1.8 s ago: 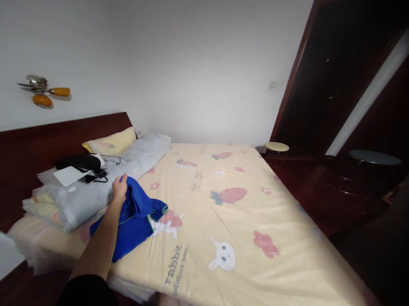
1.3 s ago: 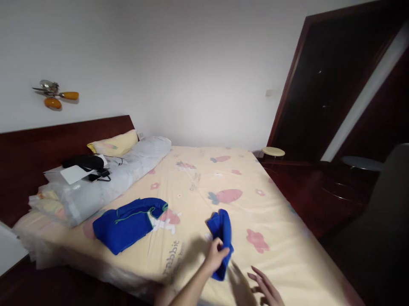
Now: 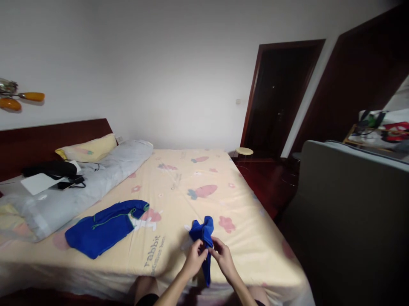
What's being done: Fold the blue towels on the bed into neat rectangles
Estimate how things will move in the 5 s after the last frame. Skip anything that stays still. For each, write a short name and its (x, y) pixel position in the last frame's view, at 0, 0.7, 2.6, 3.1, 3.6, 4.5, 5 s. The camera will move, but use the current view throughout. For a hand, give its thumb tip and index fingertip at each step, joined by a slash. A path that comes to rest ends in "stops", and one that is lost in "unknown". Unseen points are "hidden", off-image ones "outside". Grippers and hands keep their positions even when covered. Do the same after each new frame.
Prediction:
blue towel with white tag: (204, 239) (209, 246) (204, 243) (201, 235) (201, 235) (202, 242) (202, 239)
left hand: (208, 250)/(208, 251) (187, 221)/(184, 223) (151, 215)/(150, 215) (156, 204)/(152, 206) (152, 226)/(149, 227) (139, 253)/(137, 263) (197, 250)/(199, 238)
right hand: (208, 248)/(207, 237) (220, 229)/(218, 224) (247, 225)/(248, 227) (245, 214)/(246, 215) (251, 235)/(255, 233) (276, 265)/(279, 264) (201, 251)/(199, 238)

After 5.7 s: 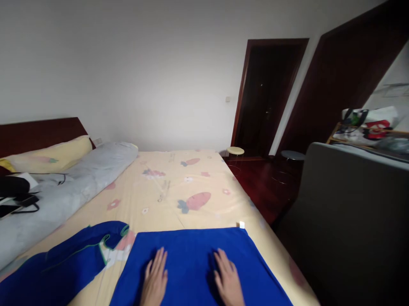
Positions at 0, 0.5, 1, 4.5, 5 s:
blue towel with white tag: (191, 266) (195, 258) (196, 257) (202, 263) (187, 260)
left hand: (164, 271)/(167, 254) (155, 246)/(153, 234) (147, 249)/(145, 237) (184, 218)/(182, 223) (142, 226)/(146, 211)
right hand: (218, 271)/(216, 254) (231, 241)/(233, 229) (250, 240)/(253, 237) (228, 271)/(225, 263) (240, 218)/(239, 215)

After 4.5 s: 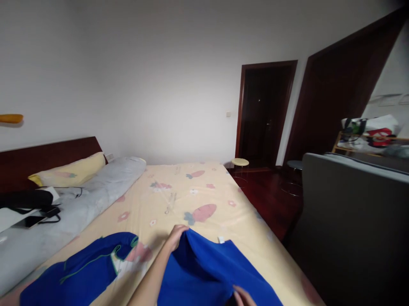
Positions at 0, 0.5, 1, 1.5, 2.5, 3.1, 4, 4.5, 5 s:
blue towel with white tag: (208, 272) (193, 261) (191, 280) (190, 282) (191, 221) (196, 286) (197, 282) (197, 283) (196, 268)
left hand: (190, 227)/(188, 233) (155, 229)/(157, 217) (144, 247)/(146, 237) (140, 259)/(138, 257) (156, 225)/(157, 223) outside outside/(181, 293) outside/(174, 300) (185, 287)/(187, 268)
right hand: (233, 279)/(231, 273) (238, 223)/(239, 221) (234, 232)/(234, 224) (235, 242)/(239, 242) (225, 217)/(224, 215) outside outside/(214, 289) outside/(225, 288) (204, 287)/(203, 268)

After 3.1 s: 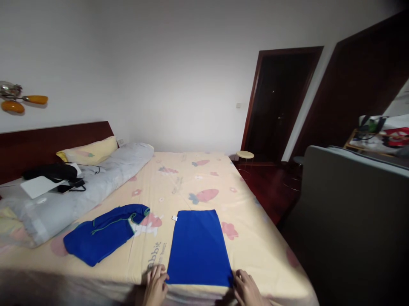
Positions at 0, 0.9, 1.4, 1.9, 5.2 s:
blue towel with white tag: (198, 247) (199, 245) (199, 246) (198, 236) (198, 242)
left hand: (161, 284)/(169, 278) (183, 265)/(186, 250) (177, 270)/(180, 256) (189, 248)/(191, 235) (165, 258)/(169, 259)
right hand: (233, 282)/(230, 275) (210, 268)/(213, 251) (221, 267)/(222, 252) (204, 249)/(204, 236) (227, 256)/(227, 261)

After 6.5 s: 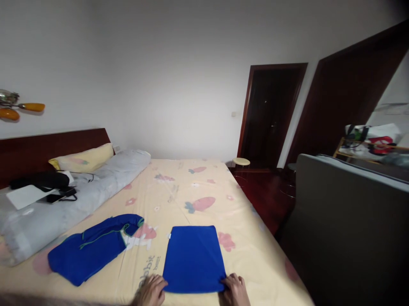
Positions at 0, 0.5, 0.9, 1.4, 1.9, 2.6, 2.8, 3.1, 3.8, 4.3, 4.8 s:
blue towel with white tag: (194, 259) (195, 262) (195, 262) (194, 261) (194, 267) (194, 266) (195, 267) (195, 270) (195, 271) (195, 272) (194, 282)
left hand: (159, 293)/(168, 289) (159, 281)/(162, 269) (178, 300)/(185, 279) (163, 291)/(173, 281) (161, 282)/(167, 269) (180, 300)/(187, 276) (165, 299)/(175, 275) (161, 287)/(172, 276) (189, 293)/(195, 271) (164, 293)/(175, 271) (160, 287)/(167, 274)
right hand: (226, 292)/(219, 286) (229, 282)/(225, 271) (208, 298)/(204, 280) (220, 289)/(215, 277) (226, 284)/(221, 270) (210, 294)/(203, 275) (225, 295)/(214, 275) (221, 281)/(216, 270) (199, 291)/(194, 273) (225, 289)/(218, 270) (225, 280)/(223, 275)

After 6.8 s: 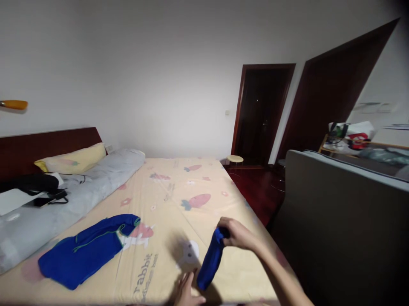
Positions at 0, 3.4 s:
blue towel with white tag: (212, 258) (256, 227)
blue towel with green trim: (85, 250) (90, 241)

